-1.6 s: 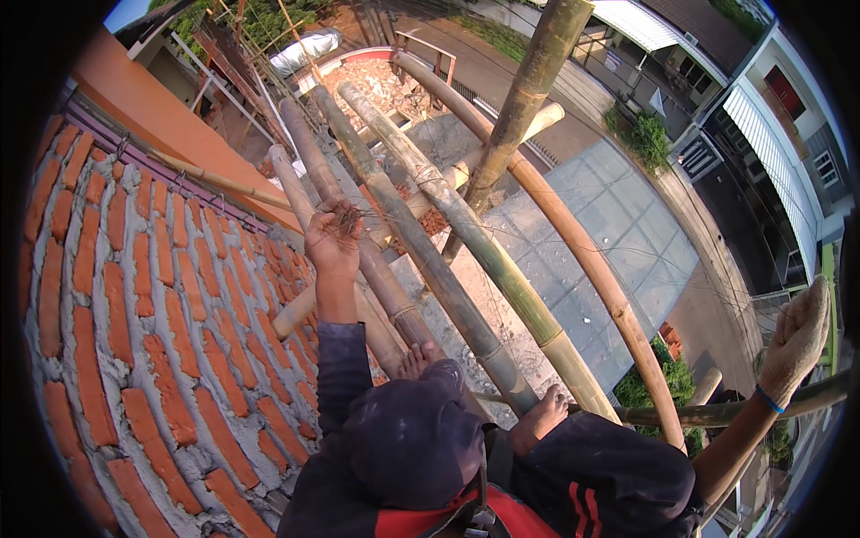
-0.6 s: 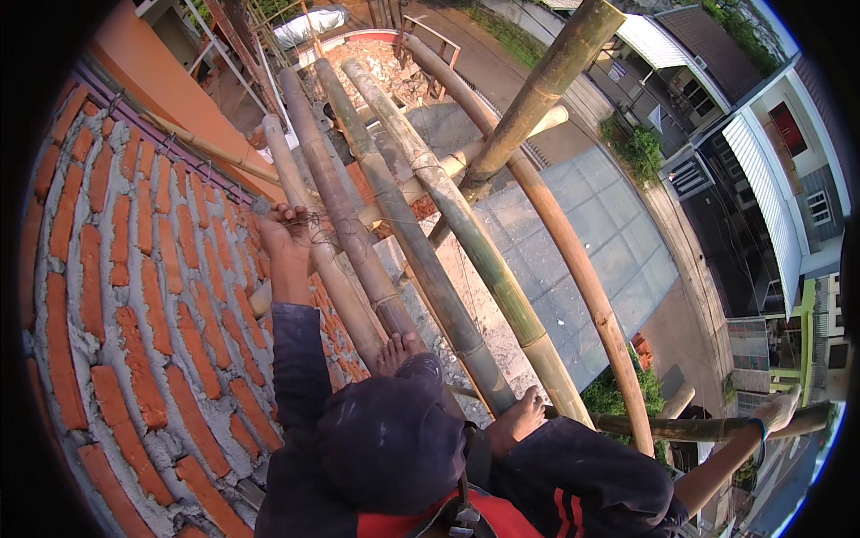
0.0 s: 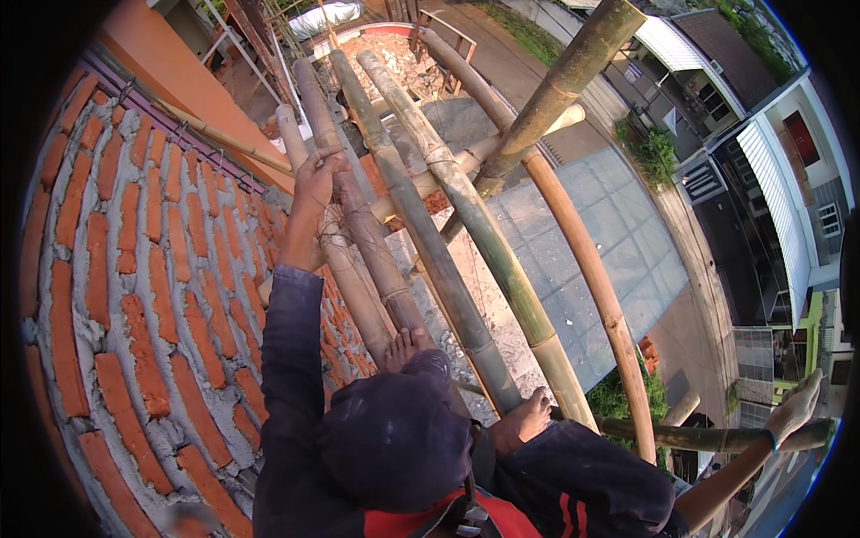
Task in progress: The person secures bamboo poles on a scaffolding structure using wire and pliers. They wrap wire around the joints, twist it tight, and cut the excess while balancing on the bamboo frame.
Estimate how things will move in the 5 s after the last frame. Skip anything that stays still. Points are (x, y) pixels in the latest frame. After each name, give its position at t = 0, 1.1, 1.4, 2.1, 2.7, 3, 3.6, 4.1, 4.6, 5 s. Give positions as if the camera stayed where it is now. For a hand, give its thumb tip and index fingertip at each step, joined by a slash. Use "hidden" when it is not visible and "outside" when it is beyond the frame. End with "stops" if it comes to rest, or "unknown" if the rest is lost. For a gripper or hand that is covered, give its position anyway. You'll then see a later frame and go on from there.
thin metal tie wire: (537, 276) hidden hidden (589, 276) (597, 281) (576, 286) (624, 296) (664, 306) (642, 286) (632, 261)
left hand: (334, 155)/(339, 151) (286, 237)/(303, 238) (283, 262)/(299, 259) (430, 220)/(448, 204) (578, 231)/(599, 224) (574, 226)/(595, 225) (598, 312)/(605, 321) (600, 323)/(595, 332) (590, 278)/(596, 300) (600, 284)/(593, 303)
right hand: (819, 373)/(811, 371) (816, 352)/(802, 357) (809, 350)/(798, 353) (705, 282)/(712, 288) (574, 320)/(588, 316) (562, 339)/(569, 320) (696, 268)/(654, 258) (758, 266)/(746, 233) (706, 291)/(695, 276) (665, 293)/(661, 283)

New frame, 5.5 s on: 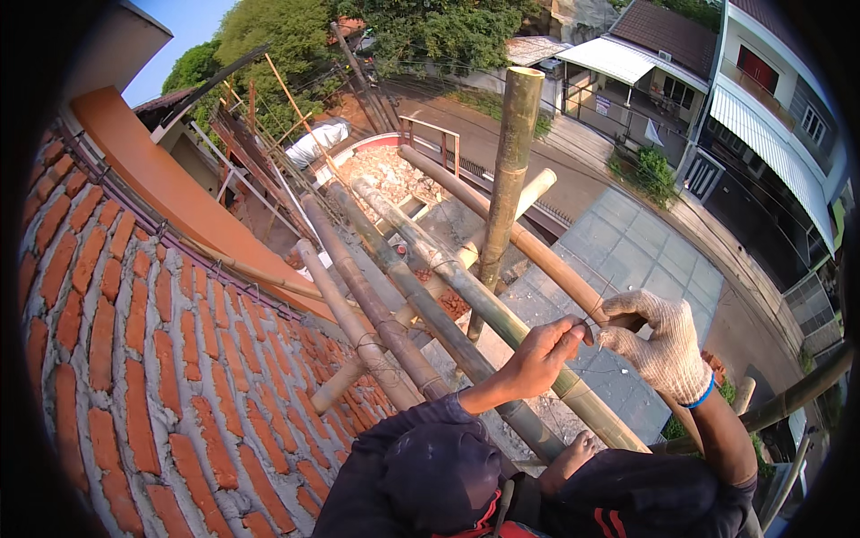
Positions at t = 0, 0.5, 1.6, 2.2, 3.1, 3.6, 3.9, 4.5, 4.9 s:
thin metal tie wire: (595, 320) (604, 310) (599, 335) (600, 341) (600, 339) (549, 333) (508, 303) (462, 268) (460, 287)
left hand: (581, 328)/(586, 343) (575, 322)/(580, 337) (594, 342)/(600, 355) (594, 352)/(599, 363) (598, 346)/(587, 366) (549, 276)/(568, 278) (398, 231)/(415, 222) (300, 208)/(312, 199) (284, 227)/(294, 218)
right hand: (605, 337)/(612, 312) (633, 319)/(634, 303) (618, 341)/(622, 328) (611, 346)/(608, 314) (606, 339)/(604, 326) (543, 385)/(542, 348) (609, 336)/(601, 328) (649, 312)/(643, 304) (656, 324)/(648, 315)

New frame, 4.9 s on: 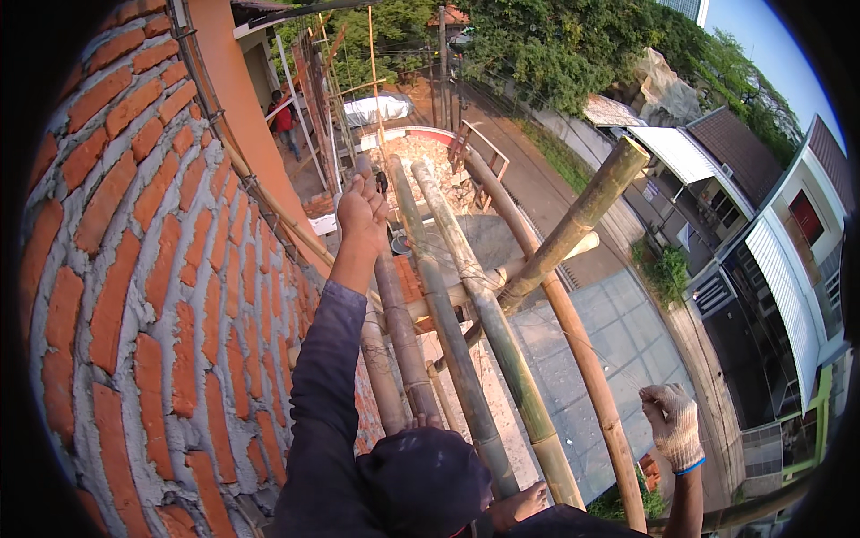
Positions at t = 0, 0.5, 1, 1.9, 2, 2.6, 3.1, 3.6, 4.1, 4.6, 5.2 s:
thin metal tie wire: (511, 309) (530, 312) (552, 331) (481, 388) (489, 393) (513, 343) (516, 334) (478, 345) (452, 382) (457, 385) (456, 416)
left hand: (352, 174)/(367, 170) (308, 190)/(318, 184) (379, 177)/(394, 173) (400, 219)/(413, 218) (409, 230)/(422, 228) (365, 231)/(373, 226) (362, 222)/(367, 217) (345, 209)/(348, 201) (340, 209)/(346, 210) (353, 224)/(358, 219) (353, 234)/(355, 229)
right hand: (653, 407)/(650, 398) (695, 404)/(695, 399) (712, 402)/(721, 368) (564, 510)/(541, 507) (601, 517)/(592, 502) (644, 419)/(634, 416) (644, 416)/(642, 410) (626, 457)/(624, 451) (575, 530)/(588, 523) (562, 533)/(559, 535) outside

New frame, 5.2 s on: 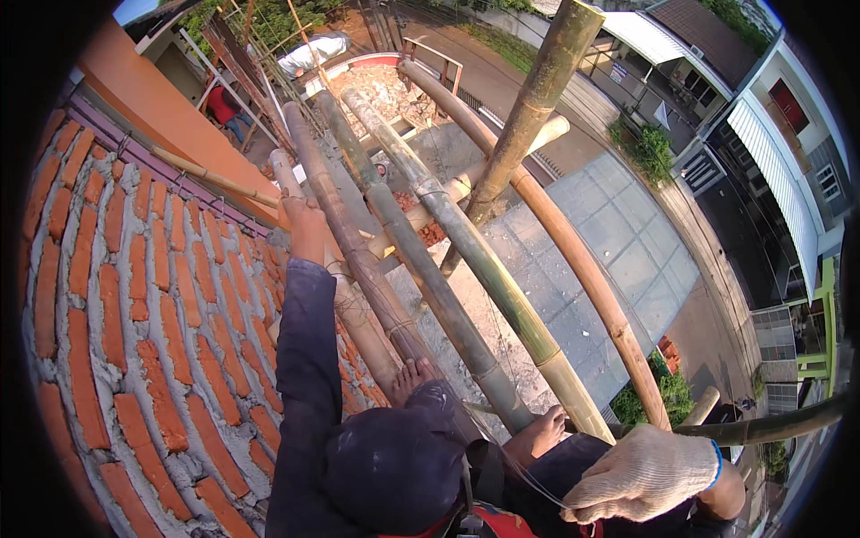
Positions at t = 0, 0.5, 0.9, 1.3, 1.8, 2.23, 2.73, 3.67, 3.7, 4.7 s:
thin metal tie wire: (430, 370) (430, 340) (518, 267) (556, 224) (544, 237) (511, 287) (525, 271) (547, 259) (554, 234) (560, 247)
left hand: (288, 190)/(288, 184) (295, 190)/(297, 182) (324, 183)/(334, 180) (319, 171)/(329, 166) (317, 190)/(318, 186) (299, 198)/(304, 192) (329, 187)/(337, 184) (316, 202)/(316, 192) (324, 203)/(325, 192) (317, 177)/(322, 169)
right hand: (602, 518)/(584, 513) (573, 466)/(567, 461) (671, 320)/(675, 313) (755, 259)/(744, 253) (756, 270)/(741, 273) (701, 362)/(690, 352) (694, 339)/(689, 327) (696, 347)/(684, 333) (718, 270)/(708, 249) (771, 299)/(761, 282)

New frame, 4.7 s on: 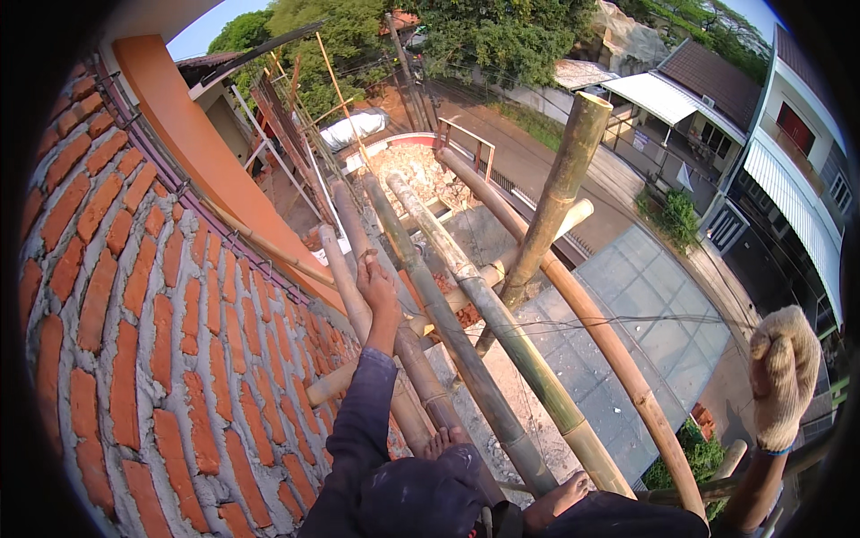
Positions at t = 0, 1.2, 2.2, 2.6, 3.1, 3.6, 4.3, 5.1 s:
thin metal tie wire: (578, 323) (540, 323) (496, 423) (477, 406) (522, 357) (550, 338) (520, 374) (554, 375)
left hand: (367, 257)/(372, 250) (365, 259)/(376, 253) (368, 273)/(374, 273) (363, 275)/(369, 270) (369, 280)/(376, 276) (379, 282)/(386, 277) (369, 274)/(375, 271) (470, 314)/(477, 304)
right hand: (764, 337)/(755, 324) (662, 333)/(665, 333) (653, 481)/(639, 473) (605, 487)/(611, 483) (662, 402)/(668, 398) (691, 324)/(691, 315) (663, 430)/(661, 428) (615, 399)/(627, 398)

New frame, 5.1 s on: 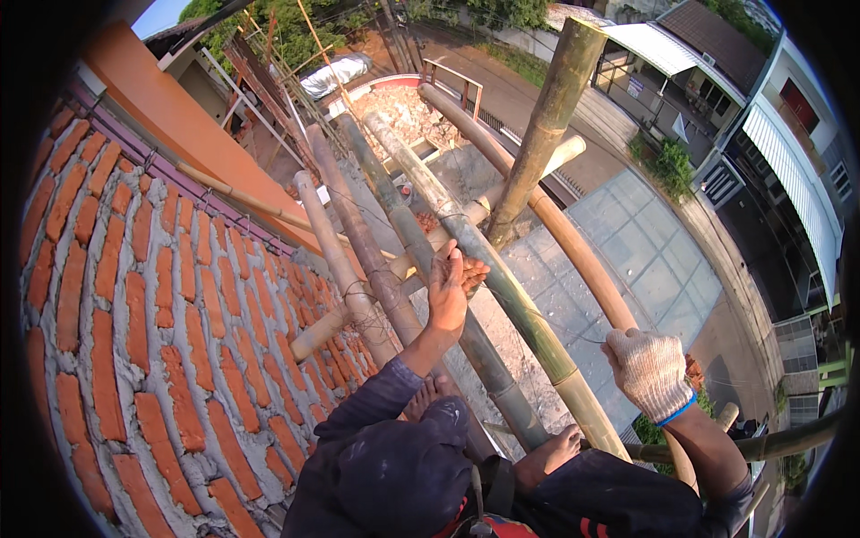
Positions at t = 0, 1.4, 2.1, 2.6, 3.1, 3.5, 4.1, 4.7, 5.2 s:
thin metal tie wire: (544, 323) (524, 345) (512, 357) (499, 376) (485, 344) (488, 373) (564, 323) (528, 291) (515, 344)
left hand: (451, 255)/(459, 243) (455, 252)/(469, 254) (439, 259)/(451, 251) (436, 263)/(445, 256) (399, 225)/(409, 221) (440, 234)/(452, 233) (478, 267)/(490, 266) (403, 227)/(412, 215) (422, 253)/(433, 246)
right hand: (610, 352)/(623, 352) (562, 401)/(565, 372) (597, 377)/(592, 361) (568, 452)/(559, 442) (605, 413)/(584, 401) (563, 469)/(559, 470) (659, 343)/(656, 341) (640, 361)/(637, 351) (607, 394)/(605, 380)

